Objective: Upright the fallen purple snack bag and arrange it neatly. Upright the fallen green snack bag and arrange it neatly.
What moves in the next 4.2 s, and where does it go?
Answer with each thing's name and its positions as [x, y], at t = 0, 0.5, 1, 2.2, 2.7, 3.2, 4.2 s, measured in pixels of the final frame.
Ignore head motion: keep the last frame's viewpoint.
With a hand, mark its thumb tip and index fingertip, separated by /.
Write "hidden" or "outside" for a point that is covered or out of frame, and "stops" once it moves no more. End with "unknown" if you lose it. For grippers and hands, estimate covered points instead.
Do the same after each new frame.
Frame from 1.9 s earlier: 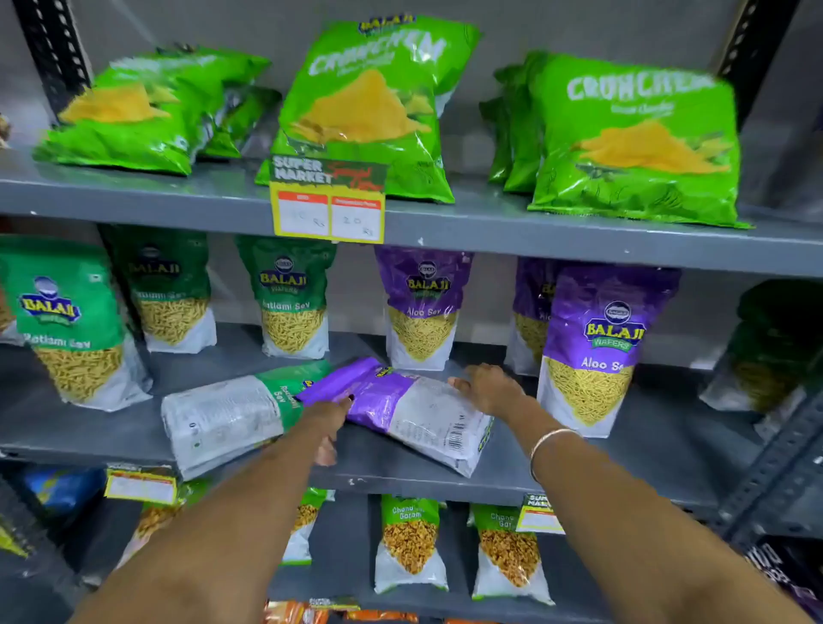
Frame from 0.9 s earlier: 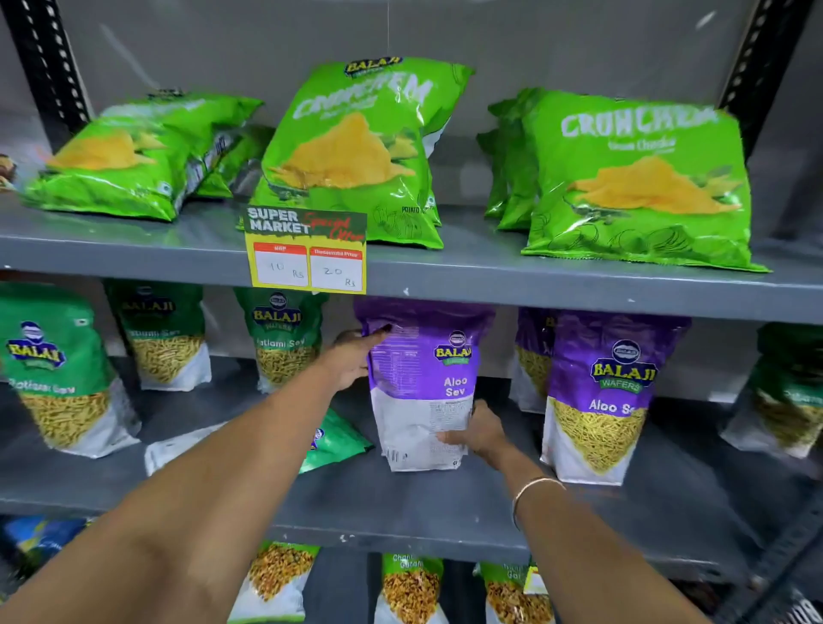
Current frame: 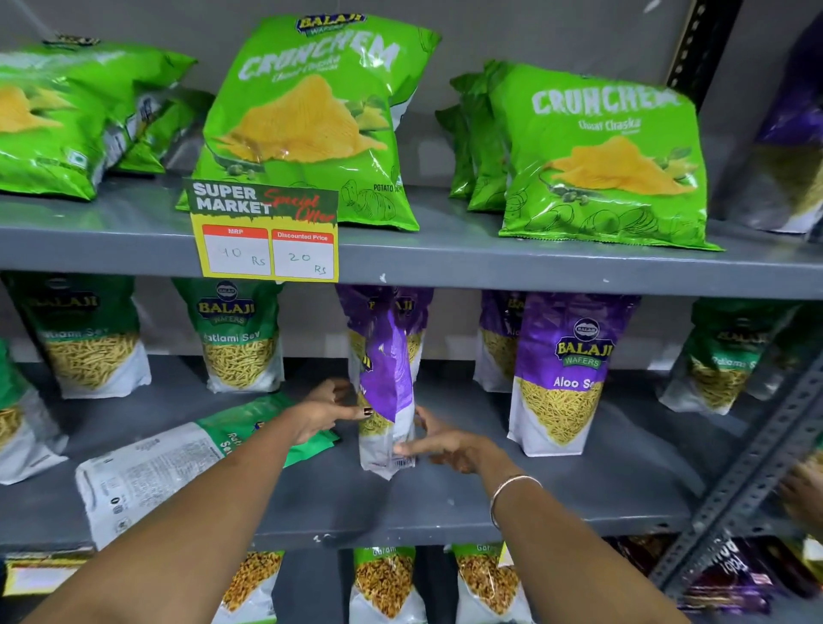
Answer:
purple Aloo Sev bag: [386, 383] [401, 380] [397, 374] stops
green Ratlami Sev bag: [193, 463] [193, 463] [193, 463] [146, 415] [158, 371] [152, 383] [201, 371]
left hand: [366, 419]/[356, 388] [375, 418]/[358, 398] [380, 417]/[351, 404] [130, 443]/[144, 423] [166, 423]/[160, 395] [139, 429]/[160, 408] [194, 414]/[182, 385]
right hand: [393, 455]/[395, 416] [414, 437]/[416, 413] [415, 432]/[408, 407] [242, 346]/[250, 341] [226, 345]/[227, 335] [187, 436]/[198, 419] [232, 410]/[254, 387]

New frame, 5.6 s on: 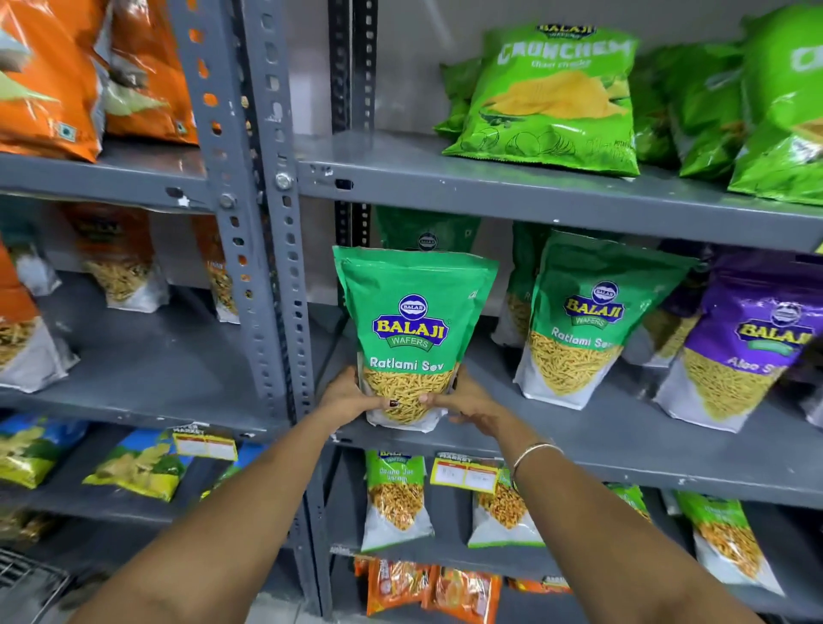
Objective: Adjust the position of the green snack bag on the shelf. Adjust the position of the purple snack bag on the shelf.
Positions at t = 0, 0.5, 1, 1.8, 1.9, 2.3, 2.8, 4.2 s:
purple Aloo Sev bag: [748, 350] [748, 350] [748, 350] [748, 350] [748, 350] [748, 350] [748, 350] [809, 380]
green Ratlami Sev bag: [586, 322] [586, 322] [586, 322] [583, 327] [584, 333] [596, 357] [595, 364] [545, 371]
left hand: [390, 406]/[369, 378] [393, 414]/[373, 380] [380, 451]/[362, 446] [551, 394]/[512, 372] [553, 401]/[520, 378] [570, 430]/[536, 402] [576, 434]/[538, 404] [788, 443]/[729, 418]
right hand: [419, 401]/[439, 368] [419, 406]/[438, 371] [462, 419]/[480, 410] [583, 395]/[581, 363] [587, 401]/[584, 368] [602, 428]/[600, 386] [605, 436]/[600, 394] [812, 442]/[799, 414]

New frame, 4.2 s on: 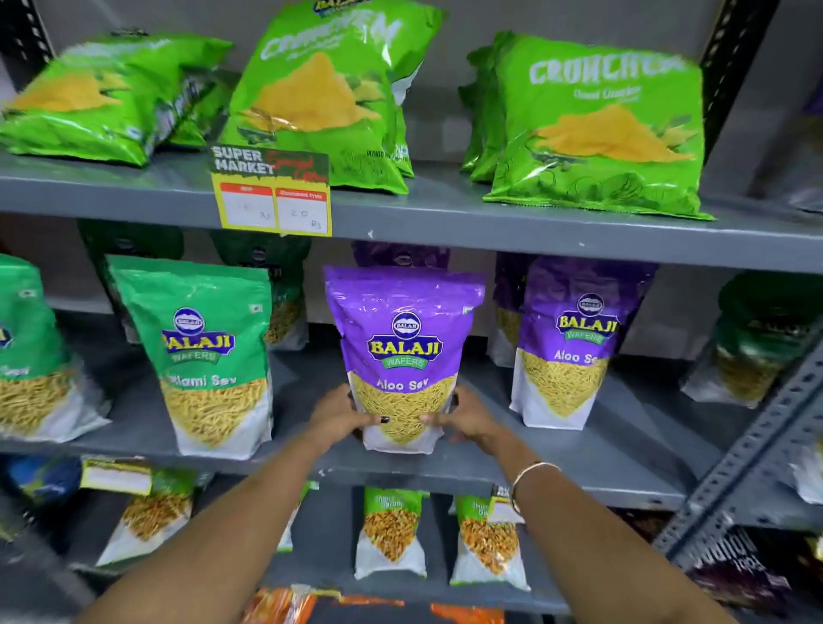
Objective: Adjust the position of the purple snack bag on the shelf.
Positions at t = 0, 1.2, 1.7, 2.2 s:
purple Aloo Sev bag: [574, 342] [574, 342] [561, 349] [588, 379]
left hand: [388, 425]/[369, 405] [537, 432]/[519, 417] [546, 407]/[530, 388] [576, 447]/[551, 428]
right hand: [425, 424]/[427, 397] [579, 410]/[607, 392] [583, 407]/[593, 387] [620, 446]/[631, 421]

